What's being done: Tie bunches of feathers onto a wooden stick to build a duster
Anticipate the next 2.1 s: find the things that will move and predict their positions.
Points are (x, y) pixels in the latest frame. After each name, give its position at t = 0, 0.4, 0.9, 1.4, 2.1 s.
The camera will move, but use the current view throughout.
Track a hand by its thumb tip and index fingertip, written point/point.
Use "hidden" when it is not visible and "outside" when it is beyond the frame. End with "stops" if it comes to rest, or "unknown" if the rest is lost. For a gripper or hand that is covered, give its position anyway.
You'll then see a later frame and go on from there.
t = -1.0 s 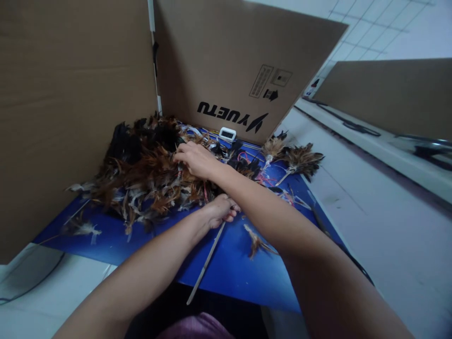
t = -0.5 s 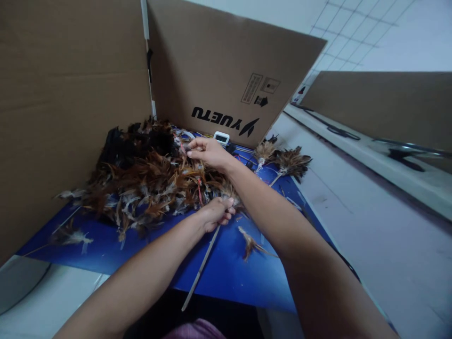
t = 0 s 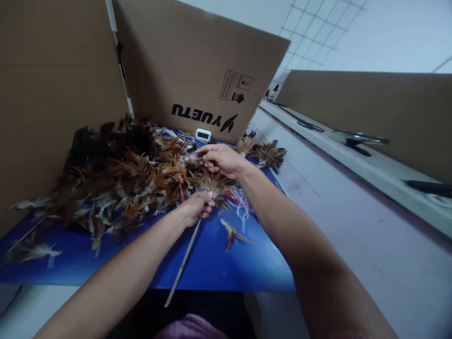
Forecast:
small brown feather bunch: (194, 157) (215, 173) (219, 176) (218, 179) (214, 179)
right hand: (201, 160)/(193, 155) (212, 179)/(210, 179) (217, 183)/(218, 184) (213, 186)/(217, 186) (215, 186)/(214, 185)

